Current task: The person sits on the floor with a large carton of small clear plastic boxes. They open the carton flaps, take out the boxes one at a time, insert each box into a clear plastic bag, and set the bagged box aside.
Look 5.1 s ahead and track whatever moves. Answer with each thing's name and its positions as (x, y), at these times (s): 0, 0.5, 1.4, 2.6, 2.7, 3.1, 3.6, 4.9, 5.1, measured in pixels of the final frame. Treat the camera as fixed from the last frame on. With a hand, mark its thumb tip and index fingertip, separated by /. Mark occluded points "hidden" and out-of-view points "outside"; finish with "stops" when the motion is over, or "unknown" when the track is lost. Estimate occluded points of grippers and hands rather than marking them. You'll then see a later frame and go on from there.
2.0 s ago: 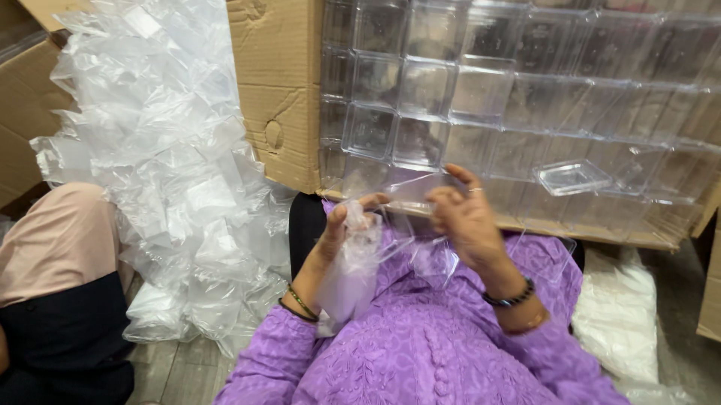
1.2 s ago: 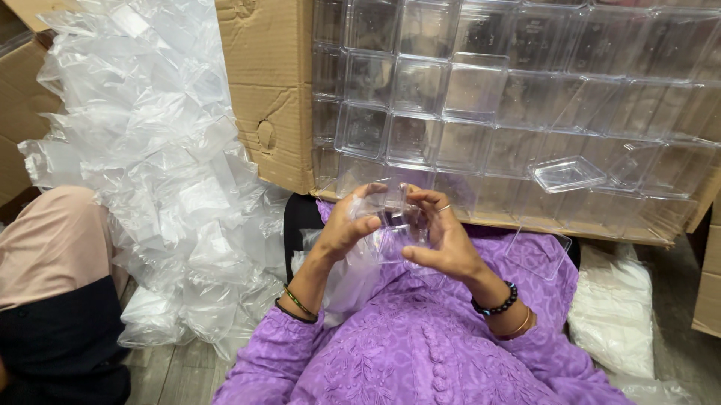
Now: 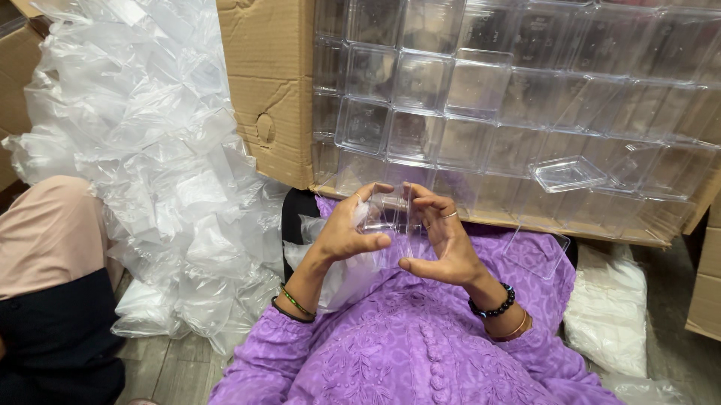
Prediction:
bunch of clear plastic bags: (347, 276) (338, 281) (339, 269) (370, 279) (370, 280) (366, 285) (367, 271) (376, 260) (375, 260)
small clear plastic box: (389, 216) (384, 221) (392, 226) (381, 214) (383, 215) (384, 217) (383, 215) (375, 201) (374, 199)
left hand: (388, 244)/(392, 190) (394, 258)/(386, 190) (352, 222)/(378, 190) (393, 257)/(378, 179) (394, 256)/(378, 179) (395, 265)/(383, 181) (386, 227)/(381, 187) (377, 235)/(370, 166) (379, 225)/(367, 170)
right hand: (404, 264)/(418, 203) (398, 267)/(410, 203) (408, 256)/(410, 192) (397, 260)/(408, 197) (397, 262)/(409, 199) (400, 264)/(412, 207) (394, 248)/(399, 187) (394, 242)/(396, 178) (391, 235)/(391, 168)

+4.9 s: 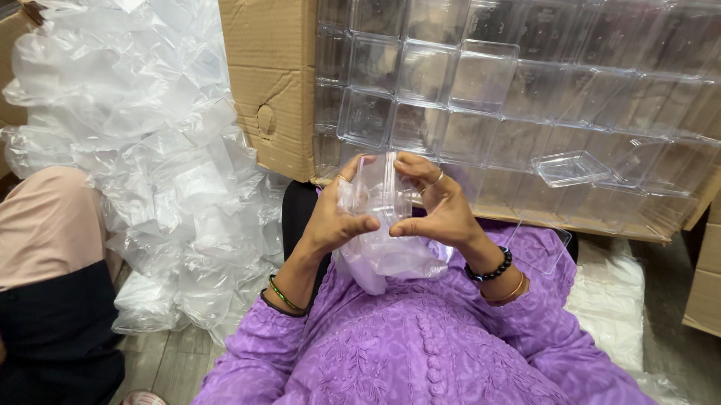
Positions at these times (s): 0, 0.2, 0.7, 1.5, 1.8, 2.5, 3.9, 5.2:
bunch of clear plastic bags: (377, 253) (376, 253) (362, 252) (239, 252) (283, 162) (310, 168) (377, 261) (360, 271)
small clear plastic box: (377, 194) (376, 191) (365, 189) (342, 182) hidden hidden hidden hidden
small clear plastic box: hidden hidden hidden hidden hidden (372, 130) (399, 195) (388, 194)
left hand: (379, 227)/(372, 159) (381, 217)/(368, 163) (348, 205)/(347, 171) (277, 196)/(277, 189) (353, 131)/(335, 131) (336, 130)/(323, 127) (388, 219)/(382, 159) (394, 224)/(385, 171)
right hand: (396, 235)/(399, 171) (393, 228)/(394, 161) (376, 220)/(373, 164) (353, 193)/(332, 169) (364, 219)/(353, 207) (358, 173)/(367, 145) (397, 243)/(422, 177) (409, 233)/(416, 182)

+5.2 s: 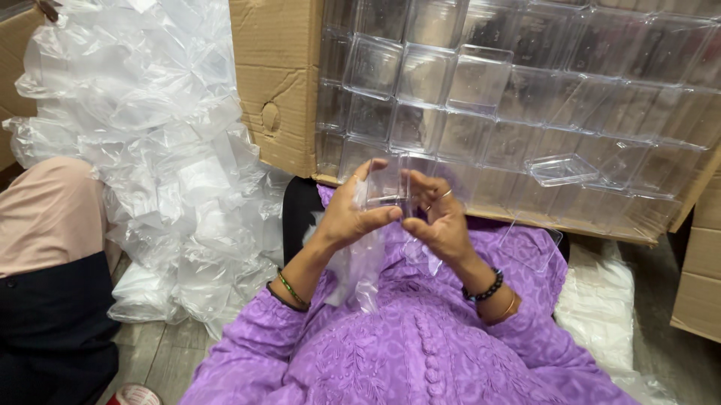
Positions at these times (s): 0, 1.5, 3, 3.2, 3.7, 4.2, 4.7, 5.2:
bunch of clear plastic bags: (358, 264) (321, 236) (320, 229) (317, 276) (322, 284) (225, 155) (310, 181) (360, 216)
small clear plastic box: (388, 189) (357, 168) (329, 199) (321, 270) (325, 282) (220, 116) hidden hidden
clear plastic bag: hidden (351, 190) (318, 205) (312, 257) (327, 271) (221, 121) hidden hidden
left hand: (392, 218)/(384, 168) (331, 162)/(347, 157) (284, 170)/(302, 167) (287, 220)/(304, 218) (316, 244)/(328, 249) (214, 100)/(207, 124) (259, 140)/(268, 123) (341, 171)/(340, 161)
right hand: (407, 227)/(415, 179) (381, 167)/(379, 176) (356, 164)/(353, 166) (348, 215)/(348, 217) (347, 223)/(352, 228) (349, 220)/(351, 212) (324, 200)/(321, 173) (365, 187)/(365, 180)

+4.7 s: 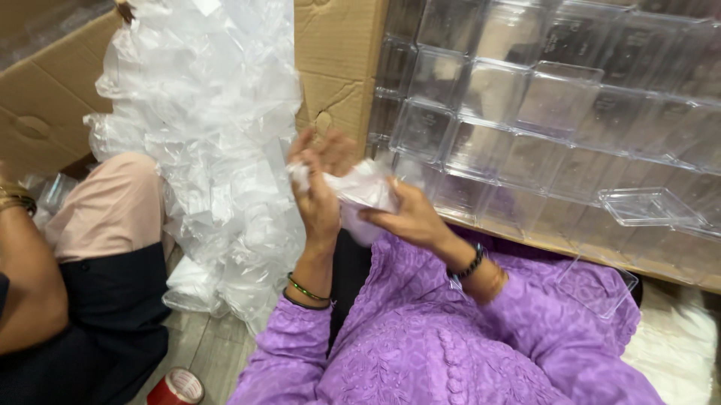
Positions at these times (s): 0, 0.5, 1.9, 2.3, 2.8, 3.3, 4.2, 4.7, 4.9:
bunch of clear plastic bags: (355, 197) (404, 237) (364, 258) (410, 220) (379, 224) (346, 285) (277, 165) (338, 208) (370, 243)
clear plastic bag: hidden (405, 220) (393, 249) (408, 168) (380, 196) (334, 267) (244, 76) hidden hidden
small clear plastic box: (437, 77) (437, 77) (437, 77) (438, 75) (393, 183) (344, 269) (232, 63) hidden hidden
left hand: (307, 155)/(317, 136) (387, 189)/(386, 176) (364, 201)/(378, 199) (391, 142)/(396, 153) (356, 179)/(367, 182) (318, 237)/(332, 234) (230, 86)/(232, 94) (324, 161)/(327, 158) (359, 190)/(365, 189)
right hand: (367, 217)/(366, 188) (412, 208)/(412, 200) (437, 194)/(433, 188) (418, 106)/(420, 106) (416, 145)/(415, 149) (381, 223)/(385, 231) (400, 227)/(404, 226) (418, 234)/(422, 218) (387, 217)/(401, 174)

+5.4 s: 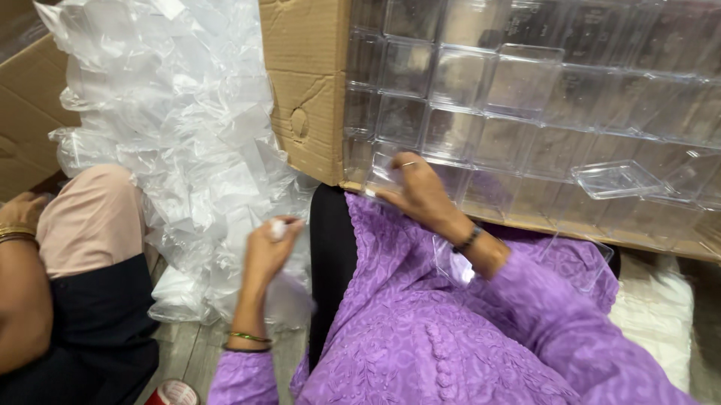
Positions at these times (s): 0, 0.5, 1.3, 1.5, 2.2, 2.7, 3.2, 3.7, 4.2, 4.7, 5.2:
bunch of clear plastic bags: (285, 287) (376, 265) (380, 287) (386, 284) (379, 247) (390, 263) (387, 252) (368, 257) (354, 241) (365, 242) (385, 243)
small clear plastic box: (389, 174) (400, 211) (419, 237) (417, 236) (407, 239) (412, 230) (412, 234) (387, 224) (388, 165) (392, 169) (392, 173)
left hand: (301, 225)/(295, 217) (405, 232)/(389, 177) (422, 270)/(413, 198) (419, 269)/(409, 199) (404, 275)/(398, 204) (406, 247)/(399, 196) (413, 262)/(400, 200) (386, 237)/(377, 189) (328, 201)/(340, 199) (343, 191)/(357, 189) (368, 194)/(373, 183)
right hand: (381, 195)/(396, 167) (402, 254)/(417, 183) (421, 278)/(435, 217) (420, 280)/(433, 222) (414, 279)/(424, 228) (407, 279)/(424, 215) (418, 272)/(417, 220) (394, 261)/(391, 205) (380, 196)/(363, 163) (389, 204)/(373, 171) (397, 215)/(395, 203)

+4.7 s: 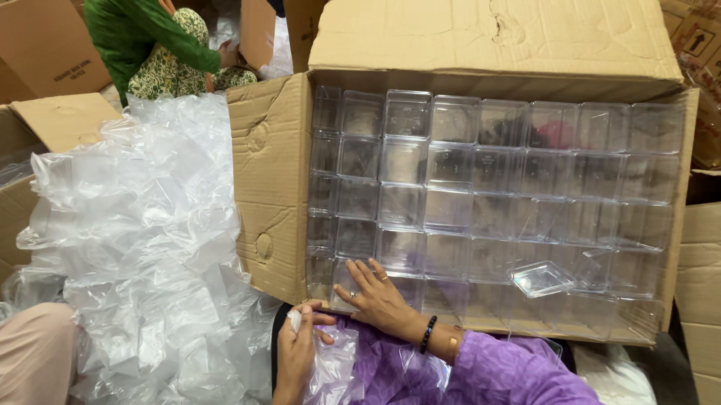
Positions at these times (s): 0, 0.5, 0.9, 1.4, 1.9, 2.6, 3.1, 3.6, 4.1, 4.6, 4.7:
bunch of clear plastic bags: (331, 362) (352, 362) (356, 368) (356, 367) (352, 383) (339, 385) (329, 337) (333, 341) (325, 357) (299, 402) outside
clear plastic bag: hidden hidden (363, 351) (364, 350) (362, 366) (346, 344) (327, 276) (325, 282) (311, 294) (275, 333) (287, 337)
left hand: (306, 308)/(321, 305) (331, 310)/(336, 297) (360, 332)/(358, 328) (354, 322)/(354, 324) (357, 328)/(363, 332) (325, 329)/(328, 326) (341, 271)/(343, 255) (337, 274)/(333, 264) (319, 286)/(319, 284) (276, 335)/(288, 337) (278, 342)/(289, 341)
right hand: (354, 317)/(335, 285) (362, 329)/(358, 316) (382, 318)/(377, 319) (383, 323)/(377, 327) (384, 323)/(380, 337) (373, 300)/(374, 289) (374, 283)/(379, 261) (375, 279)/(377, 276) (368, 292)/(367, 288) (333, 332)/(329, 339) (335, 340)/(330, 346)

